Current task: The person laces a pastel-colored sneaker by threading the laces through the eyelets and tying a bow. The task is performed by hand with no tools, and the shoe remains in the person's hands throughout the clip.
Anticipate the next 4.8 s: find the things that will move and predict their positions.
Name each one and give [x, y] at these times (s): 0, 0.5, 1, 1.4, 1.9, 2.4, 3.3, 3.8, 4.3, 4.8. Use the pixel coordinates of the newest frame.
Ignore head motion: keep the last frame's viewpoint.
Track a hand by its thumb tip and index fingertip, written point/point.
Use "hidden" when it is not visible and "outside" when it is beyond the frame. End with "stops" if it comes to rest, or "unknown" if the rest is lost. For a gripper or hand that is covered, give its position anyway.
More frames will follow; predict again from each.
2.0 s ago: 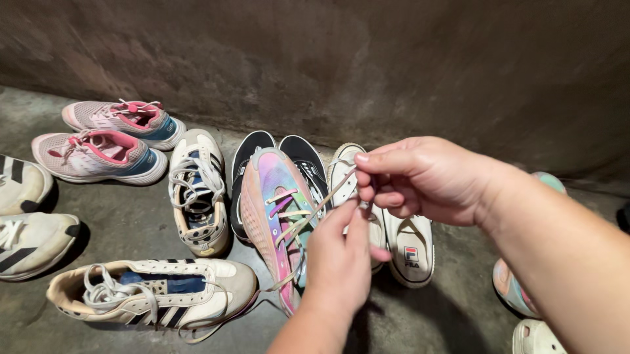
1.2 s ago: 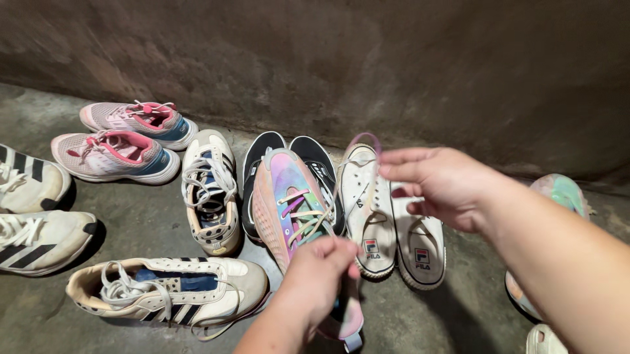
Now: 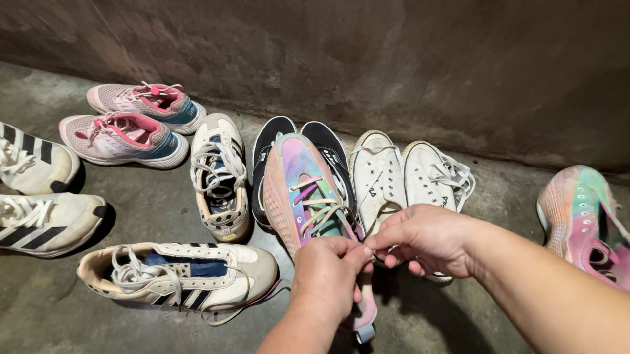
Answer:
pastel tie-dye sneaker: [313, 220] [311, 215] [310, 207] [306, 206] [314, 231] [310, 241] [310, 211] [309, 214] [311, 235] [313, 232]
pastel multicolored shoelace: [337, 212] [331, 211] [330, 211] [329, 215] [323, 230] [321, 261] [324, 210] [324, 213] [328, 237] [326, 230]
left hand: [369, 247]/[369, 261] [348, 252]/[344, 237] [341, 245]/[341, 238] [336, 242]/[329, 244] [289, 279]/[289, 262] [206, 345]/[201, 332] [341, 242]/[337, 242] [318, 256]/[312, 248] [305, 270]/[290, 262] [308, 259]/[296, 251]
right hand: [372, 242]/[377, 249] [370, 227]/[366, 236] [354, 240]/[351, 247] [346, 253]/[349, 252] [348, 250]/[349, 252] [353, 246]/[351, 256] [350, 245]/[346, 236] [355, 239]/[366, 249] [351, 239]/[359, 228] [350, 237]/[356, 244]

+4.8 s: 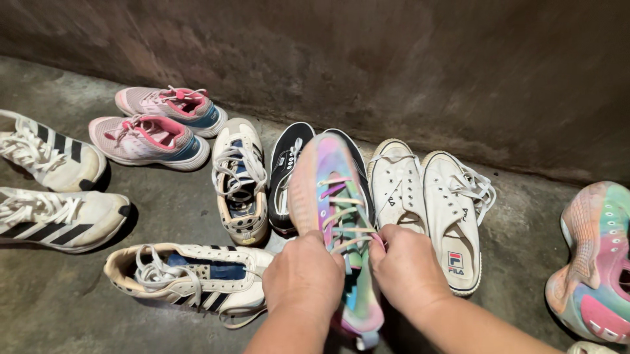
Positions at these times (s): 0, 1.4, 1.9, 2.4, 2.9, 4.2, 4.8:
pastel tie-dye sneaker: [343, 232] [337, 218] [326, 198] [325, 199] [326, 203] [329, 189] [333, 176]
pastel multicolored shoelace: [349, 231] [337, 204] [336, 190] [337, 191] [338, 190] [370, 158] [409, 127]
left hand: [333, 259]/[320, 251] [336, 217]/[329, 209] [338, 217]/[340, 221] [361, 235]/[353, 231] [353, 231]/[354, 224] [398, 186]/[397, 186] [385, 181]/[376, 196]
right hand: [373, 239]/[378, 246] [349, 205]/[350, 198] [338, 199]/[349, 206] [332, 204]/[340, 205] [336, 200]/[337, 206] [388, 94]/[366, 105] [510, 26]/[473, 26]

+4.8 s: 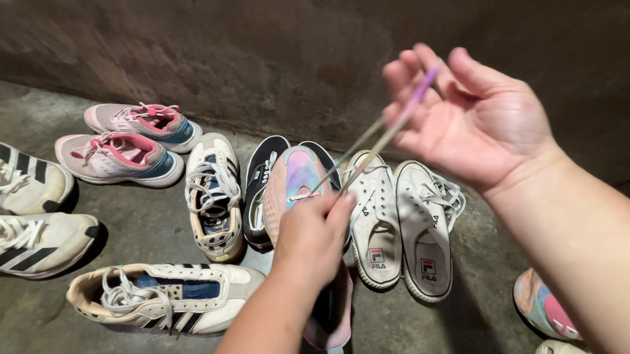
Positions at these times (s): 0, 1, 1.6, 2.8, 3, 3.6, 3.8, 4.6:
pastel tie-dye sneaker: [297, 197] [305, 200] [305, 210] [323, 232] [328, 234] [324, 225] [324, 226] [307, 252]
pastel multicolored shoelace: [369, 148] [380, 172] [336, 197] [330, 211] [332, 210] [339, 200] [337, 199] [302, 221]
left hand: [350, 199]/[344, 213] [340, 217]/[334, 208] [350, 227]/[345, 227] [320, 219]/[320, 210] [318, 218]/[319, 210] [300, 193]/[278, 186] [306, 194]/[297, 198] [241, 234]/[231, 241]
right hand: [455, 54]/[420, 54] [462, 114]/[461, 149] [351, 227]/[366, 238] [333, 209]/[338, 205] [334, 211]/[340, 212] [324, 233]/[341, 234] [324, 235]/[343, 236] [335, 238]/[346, 236]

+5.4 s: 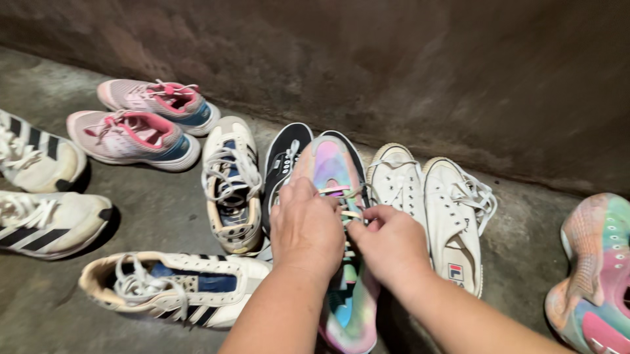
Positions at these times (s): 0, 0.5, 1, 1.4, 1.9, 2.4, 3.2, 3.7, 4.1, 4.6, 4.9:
pastel tie-dye sneaker: [346, 236] [348, 197] [330, 245] [335, 242] [342, 239] [335, 242] [334, 239] [335, 244] [335, 264] stops
pastel multicolored shoelace: [349, 212] [354, 194] [301, 226] [335, 219] [339, 214] [325, 210] [323, 208] [323, 209] [325, 220] [335, 211] [333, 205]
left hand: [339, 211]/[337, 204] [334, 203]/[330, 201] [181, 276]/[169, 275] [316, 213]/[301, 208] [330, 212]/[303, 211] [276, 212]/[265, 215] [282, 206]/[272, 208] [307, 208]/[308, 225] [326, 229]/[330, 245] [322, 221]/[328, 238] [326, 215]/[330, 231]
right hand: [352, 226]/[364, 218] [345, 222]/[364, 208] [354, 227]/[360, 218] [354, 231]/[355, 217] [353, 230]/[357, 220] [359, 220]/[363, 207] [359, 225]/[357, 211] [359, 229]/[372, 206] [330, 211]/[331, 226] [362, 170]/[337, 183] [341, 197]/[323, 207]

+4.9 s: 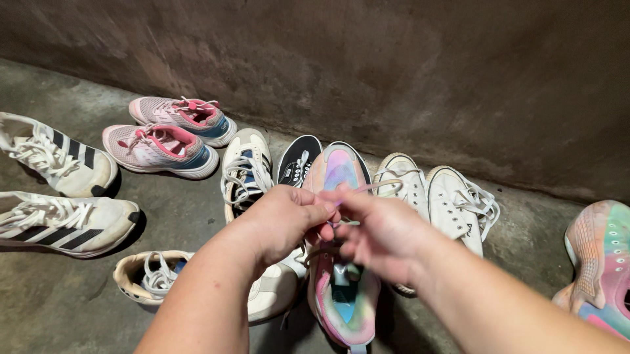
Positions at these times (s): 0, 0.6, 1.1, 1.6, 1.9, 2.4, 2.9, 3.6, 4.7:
pastel tie-dye sneaker: [340, 251] [340, 251] [340, 251] [340, 251] [340, 251] [336, 240] [335, 238] [338, 230] [339, 230]
pastel multicolored shoelace: [340, 202] [343, 202] [327, 207] [330, 204] [326, 205] [340, 200] stops
left hand: [332, 209]/[336, 224] [332, 205]/[334, 223] [318, 178]/[332, 185] [331, 186]/[330, 208] [319, 201]/[327, 209] [315, 218]/[316, 218] [319, 217]/[312, 215] [350, 244]/[310, 203] [330, 243]/[314, 216]
right hand: [346, 194]/[330, 203] [358, 171]/[353, 195] [344, 186]/[330, 189] [326, 212]/[323, 216] [330, 207]/[328, 221] [341, 220]/[343, 225] [335, 222]/[328, 232] [336, 219]/[341, 232] [331, 220]/[343, 235]

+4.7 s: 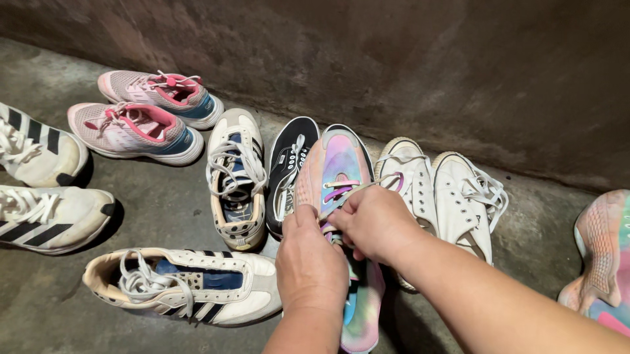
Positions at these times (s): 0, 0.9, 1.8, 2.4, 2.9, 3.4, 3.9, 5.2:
pastel tie-dye sneaker: [345, 236] [355, 232] [339, 229] [355, 231] [358, 229] [420, 254] [420, 254] [378, 219]
pastel multicolored shoelace: [345, 195] [369, 218] [332, 203] [372, 209] [377, 225] [409, 186] [415, 195] [362, 212]
left hand: [330, 244]/[312, 213] [326, 236]/[299, 217] [326, 241]/[301, 221] [320, 236]/[297, 228] [321, 234]/[298, 228] [433, 208]/[441, 203] [368, 220]/[373, 230] [360, 227]/[356, 215]
right hand: [332, 218]/[344, 235] [502, 252]/[520, 258] [347, 217]/[351, 219] [448, 212]/[453, 220] [443, 240]/[454, 256] [502, 148]/[486, 176] [497, 153]/[509, 169] [389, 224]/[394, 228]

